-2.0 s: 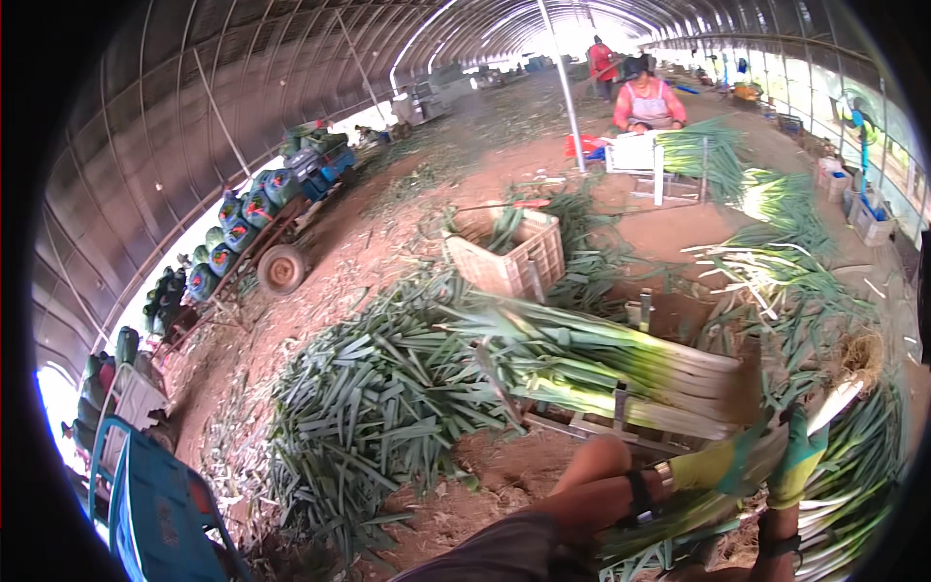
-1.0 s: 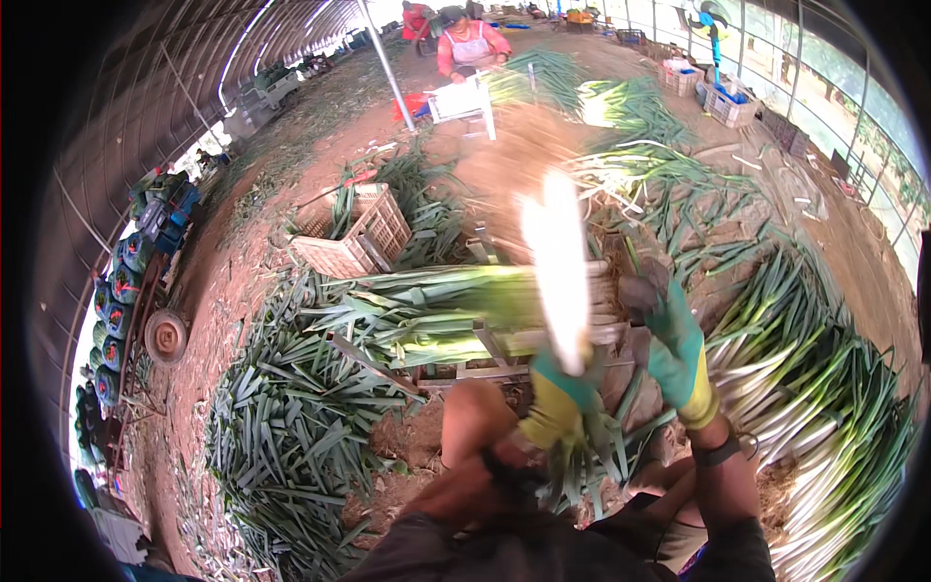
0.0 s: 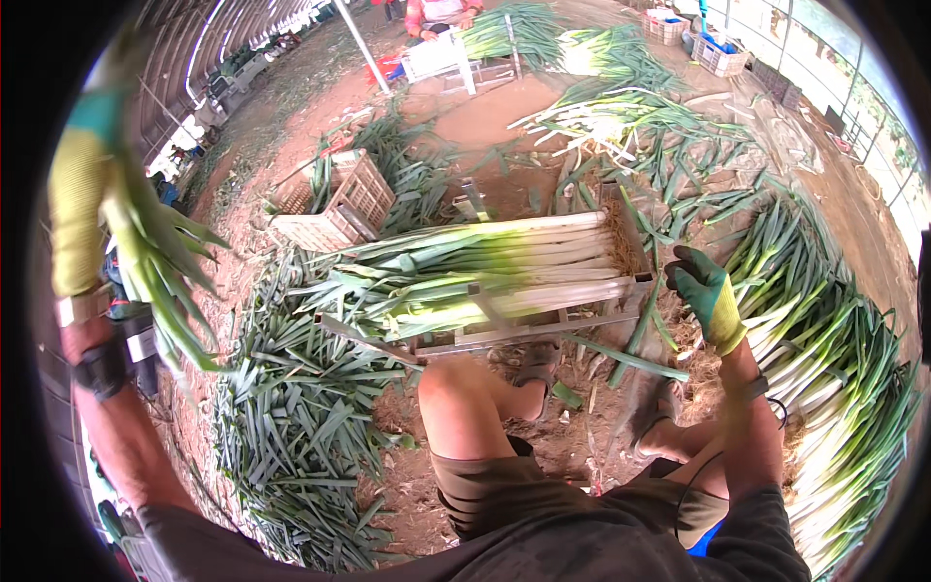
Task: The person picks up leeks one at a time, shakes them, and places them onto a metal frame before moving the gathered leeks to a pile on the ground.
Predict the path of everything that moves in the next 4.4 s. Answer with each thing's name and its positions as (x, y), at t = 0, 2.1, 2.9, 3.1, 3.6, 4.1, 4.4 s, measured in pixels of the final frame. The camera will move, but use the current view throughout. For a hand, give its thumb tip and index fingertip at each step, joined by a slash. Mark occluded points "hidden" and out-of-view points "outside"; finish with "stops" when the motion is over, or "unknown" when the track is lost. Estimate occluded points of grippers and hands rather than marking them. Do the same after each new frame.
bunch of leeks with roots: (119, 167) (507, 247) hidden hidden hidden hidden hidden
left hand: (160, 110)/(159, 76) (466, 262)/(463, 241) (609, 328)/(625, 314) (611, 327)/(624, 314) (594, 334)/(606, 318) (584, 336)/(597, 318) (584, 332)/(595, 315)
right hand: (675, 272)/(673, 253) (669, 239)/(660, 240) (733, 340)/(725, 321) (732, 351)/(727, 341) (736, 343)/(729, 329) (723, 351)/(717, 340) (713, 350)/(709, 344)

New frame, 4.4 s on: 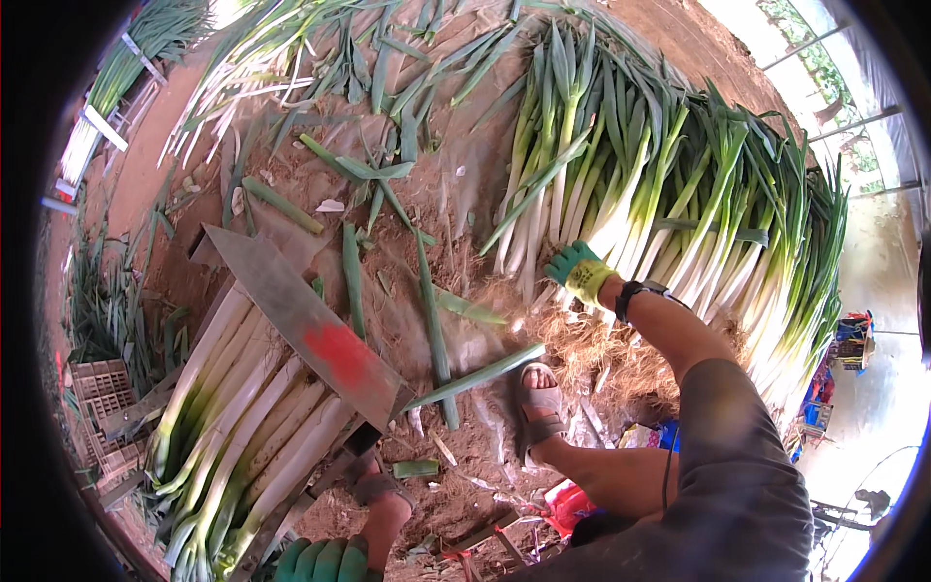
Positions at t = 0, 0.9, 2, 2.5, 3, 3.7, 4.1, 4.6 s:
bunch of leeks with roots: (608, 221) (845, 260) outside outside outside outside outside (510, 575)
left hand: (368, 574)/(359, 546) (392, 578)/(374, 532) outside outside outside outside outside/(475, 573) (553, 580)/(476, 560)

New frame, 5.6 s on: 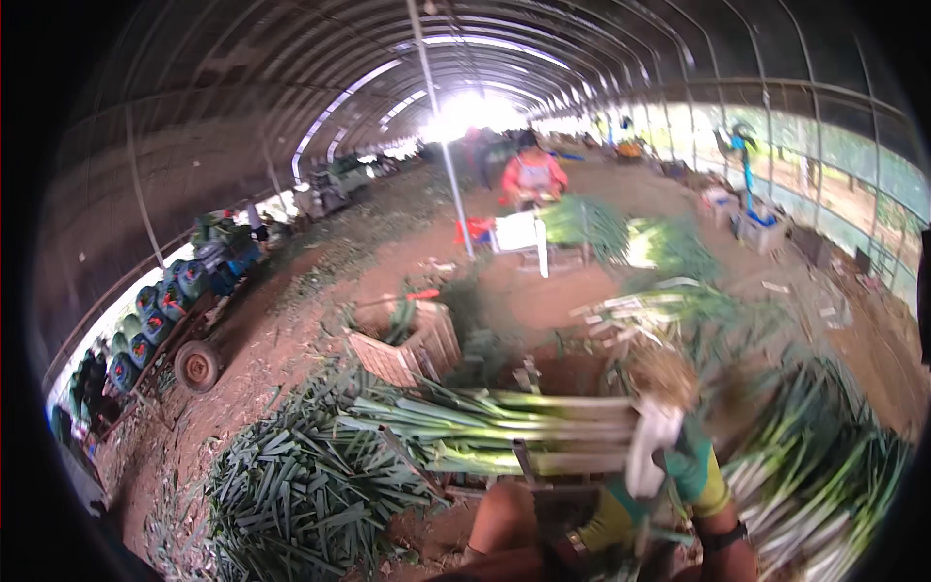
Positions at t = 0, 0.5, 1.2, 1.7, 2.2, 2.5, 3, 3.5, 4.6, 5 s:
bunch of leeks with roots: (644, 473) (338, 399) (408, 305) (551, 408) (550, 412) (532, 405) (548, 408) (555, 411) hidden hidden
loose green leek leaf: hidden hidden hidden (731, 452) (731, 452) (731, 452) (731, 452) (731, 452) (741, 473) (739, 469)
left hand: (666, 485)/(654, 460) (259, 328)/(265, 307) (416, 313)/(416, 283) (544, 416)/(552, 399) (577, 428)/(580, 418) (555, 420)/(558, 401) (530, 418)/(540, 399) (514, 419)/(519, 404) (486, 411)/(501, 401) (468, 408)/(484, 399)
right hand: (657, 455)/(663, 417) (703, 414)/(698, 405) (648, 443)/(651, 431) (568, 418)/(571, 387) (603, 423)/(602, 411) (601, 423)/(602, 408) (573, 418)/(585, 394) (570, 425)/(583, 399) (734, 472)/(739, 454) (731, 454)/(732, 455)

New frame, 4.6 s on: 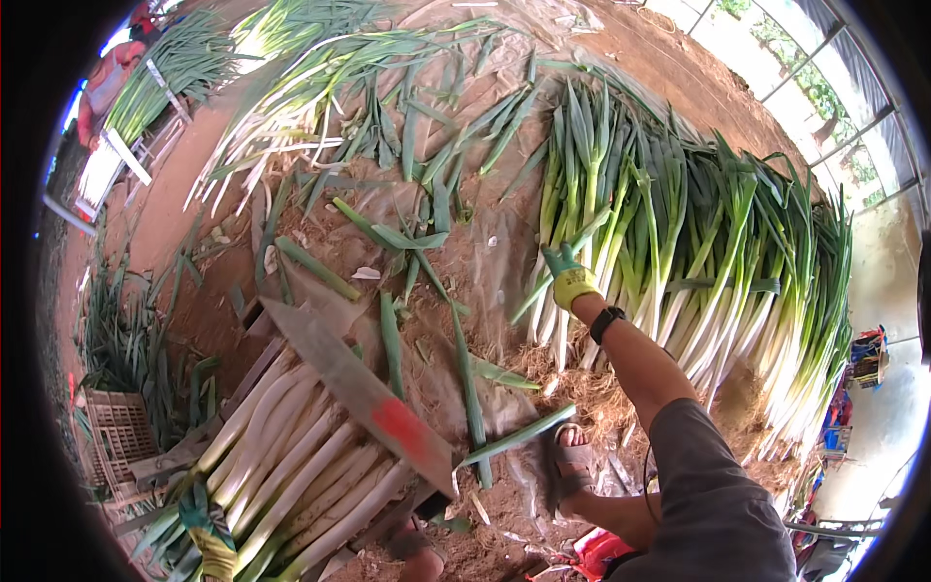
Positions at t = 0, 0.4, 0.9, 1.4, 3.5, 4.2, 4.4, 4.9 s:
loose green leek leaf: (561, 262) (553, 250) (557, 220) stops
single leek: hidden hidden (607, 245) (600, 258) hidden (193, 482) (200, 464) (220, 445)
right hand: (560, 280)/(549, 248) (538, 256)/(538, 253) (577, 249)/(580, 246) (568, 272)/(575, 263) unknown

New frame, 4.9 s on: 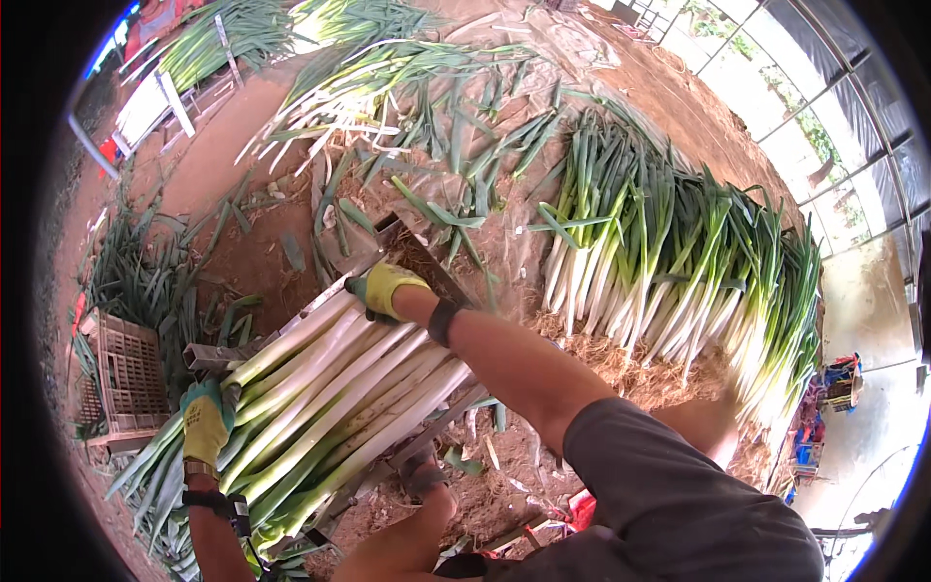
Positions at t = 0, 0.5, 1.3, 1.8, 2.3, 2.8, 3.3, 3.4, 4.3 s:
left hand: (231, 385)/(219, 380) (198, 393)/(189, 376) (505, 471)/(497, 445) (505, 496)/(488, 464) (502, 511)/(487, 475) (501, 514)/(484, 486) (490, 523)/(485, 485) stops
right hand: (353, 278)/(372, 303) (607, 255)/(604, 258) (581, 316)/(571, 302) (600, 314)/(582, 298) (589, 302)/(581, 298) (591, 306)/(578, 293) (578, 313)/(569, 310) (577, 312)/(568, 309) (546, 299)/(541, 298)

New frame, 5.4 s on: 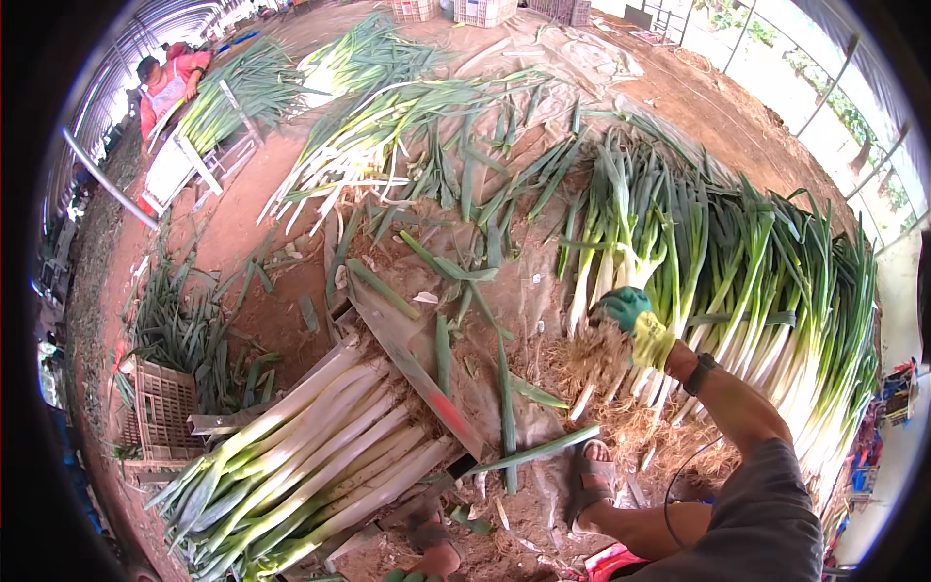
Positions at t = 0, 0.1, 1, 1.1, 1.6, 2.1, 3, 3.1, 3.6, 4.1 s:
bunch of leeks with roots: (634, 269) (628, 262) hidden hidden hidden outside outside outside outside outside
left hand: outside/(453, 578) outside outside/(471, 569) outside/(478, 579) unknown
right hand: (612, 333)/(597, 310) (625, 306)/(611, 281) unknown

